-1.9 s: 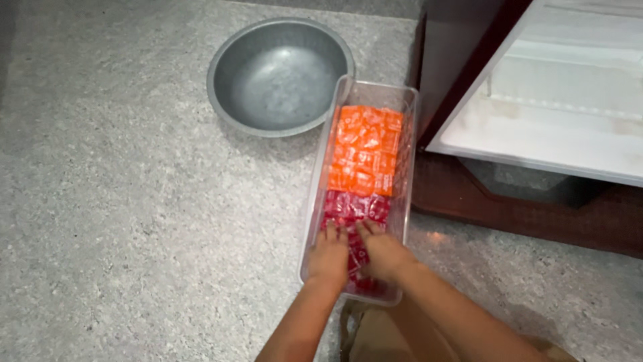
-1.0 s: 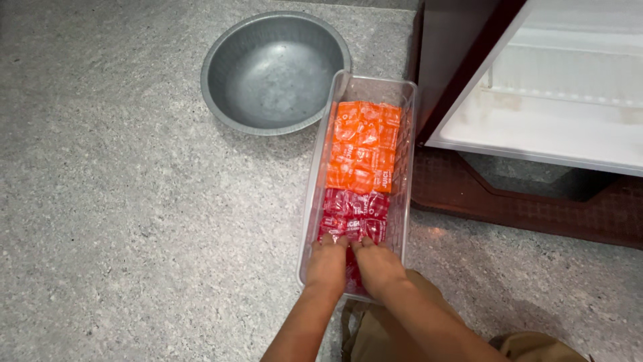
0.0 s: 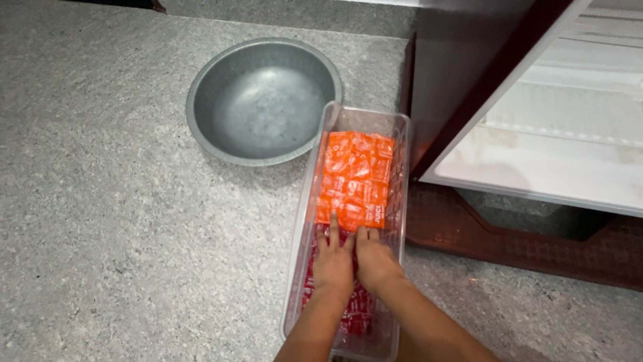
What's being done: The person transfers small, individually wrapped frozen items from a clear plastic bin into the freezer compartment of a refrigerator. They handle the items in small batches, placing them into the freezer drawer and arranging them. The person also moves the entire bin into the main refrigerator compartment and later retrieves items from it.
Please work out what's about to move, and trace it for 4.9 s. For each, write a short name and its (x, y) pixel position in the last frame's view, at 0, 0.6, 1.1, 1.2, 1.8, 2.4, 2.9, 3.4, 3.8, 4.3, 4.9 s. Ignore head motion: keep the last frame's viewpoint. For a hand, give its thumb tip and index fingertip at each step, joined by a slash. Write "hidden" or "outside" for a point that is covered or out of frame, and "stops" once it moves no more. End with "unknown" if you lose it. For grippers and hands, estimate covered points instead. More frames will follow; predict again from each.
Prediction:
bunch of red juice packets: (352, 241) (348, 249) (346, 279) (348, 288) (472, 288) hidden hidden hidden hidden hidden hidden
left hand: (344, 257)/(352, 231) (336, 289)/(339, 260) (331, 301)/(331, 273) (329, 303)/(329, 275) (417, 281)/(379, 244) unknown
right hand: (366, 266)/(362, 238) (376, 286)/(358, 265) (374, 319)/(365, 297) (375, 325)/(368, 300) outside/(588, 337) unknown

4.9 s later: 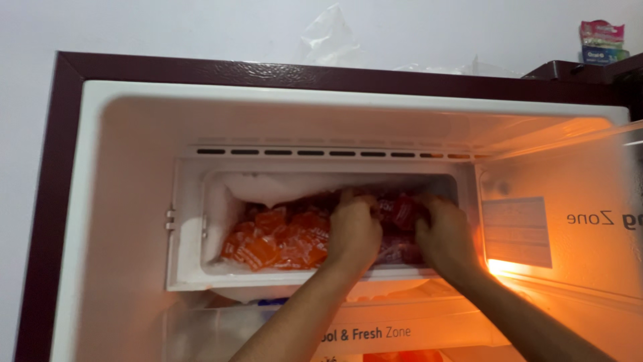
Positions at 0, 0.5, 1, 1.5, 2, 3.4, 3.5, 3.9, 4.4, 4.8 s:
bunch of red juice packets: (398, 212) (391, 223) (385, 218) (384, 217) (392, 218) (390, 219) (393, 221) (399, 223) (393, 218) (401, 218)
left hand: (370, 217)/(377, 209) (368, 244)/(372, 213) (365, 253)/(366, 233) (359, 230)/(372, 210) (363, 240)/(378, 226) (390, 241)/(378, 236) (389, 241)/(376, 249) (397, 249)/(383, 220) (388, 254)/(371, 249) (338, 301)/(314, 257)
right hand: (420, 216)/(414, 197) (405, 249)/(387, 211) (390, 249)/(379, 211) (407, 231)/(385, 211) (410, 238)/(402, 226) (394, 247)/(394, 245) (397, 246)/(396, 248) (400, 251)/(398, 244) (397, 254)/(397, 253) (364, 297)/(346, 261)

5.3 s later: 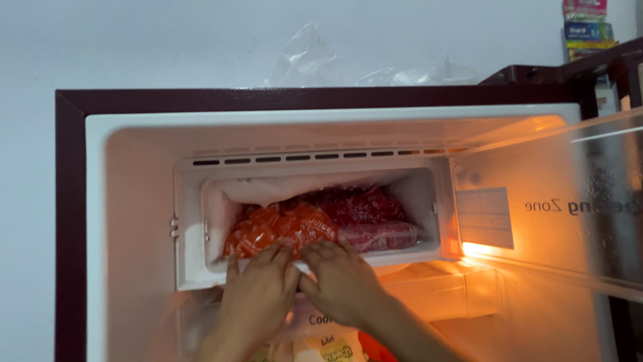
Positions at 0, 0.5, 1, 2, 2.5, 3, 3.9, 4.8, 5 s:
clear plastic freezer flap door: (558, 206) (558, 206) (558, 206) (558, 206) (558, 206) (558, 206) (558, 206) outside outside
left hand: (286, 284)/(288, 264) (277, 289)/(272, 255) (257, 293)/(251, 266) (267, 277)/(280, 266) (271, 291)/(283, 267) (338, 308)/(331, 275) outside unknown
right hand: (302, 276)/(307, 250) (293, 285)/(290, 269) (321, 283)/(305, 270) (322, 294)/(288, 268) (353, 294)/(325, 268) (432, 295)/(411, 265) unknown

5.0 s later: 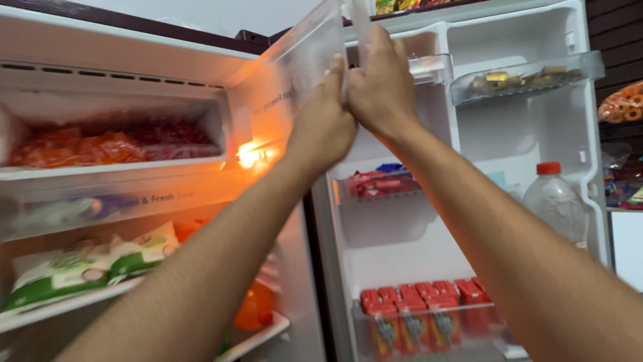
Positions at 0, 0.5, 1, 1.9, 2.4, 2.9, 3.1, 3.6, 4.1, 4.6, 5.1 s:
clear plastic freezer flap door: (296, 85) (196, 95) (87, 132) (76, 155) (86, 159) (79, 154) (82, 154) (74, 159) (49, 175) (60, 194) (60, 194)
left hand: (348, 104)/(334, 57) (181, 110)/(177, 89) outside (6, 256)/outside outside outside outside outside outside outside outside
right hand: (358, 68)/(369, 34) (185, 92)/(184, 107) outside (2, 253)/outside (10, 261)/outside (8, 248)/(1, 207) (25, 244)/(17, 201) (15, 258)/outside (12, 271)/outside outside outside

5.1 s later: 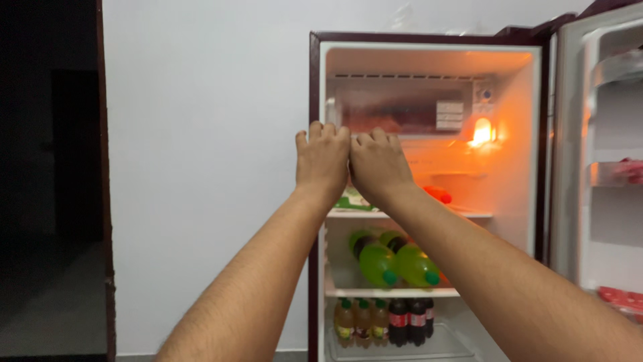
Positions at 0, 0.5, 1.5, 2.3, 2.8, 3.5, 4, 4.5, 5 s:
left hand: (337, 158)/(341, 140) (338, 259)/(337, 247) outside outside outside outside outside outside outside
right hand: (355, 160)/(355, 154) (351, 278)/(347, 246) outside outside outside outside outside outside outside

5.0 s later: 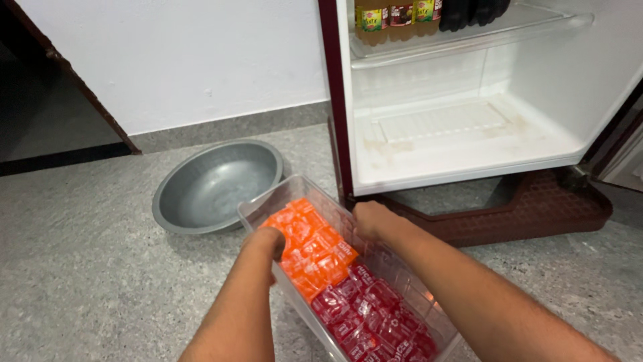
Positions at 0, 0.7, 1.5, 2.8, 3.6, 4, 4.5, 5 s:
clear plastic bin: (344, 277) (341, 280) (337, 279) (349, 294) (401, 285) (458, 289) (476, 288) (477, 295)
left hand: (282, 257)/(278, 262) (255, 219)/(247, 214) (262, 209)/(267, 187) (341, 245)/(338, 224) (411, 241)/(388, 239) (471, 239)/(446, 238) (479, 237)/(476, 219) (380, 235)/(389, 213)
right hand: (358, 232)/(360, 226) (327, 237)/(340, 234) (387, 246)/(381, 234) (433, 248)/(428, 244) (496, 237)/(489, 235) (563, 229)/(550, 221) (572, 237)/(556, 221) (609, 268)/(604, 232)

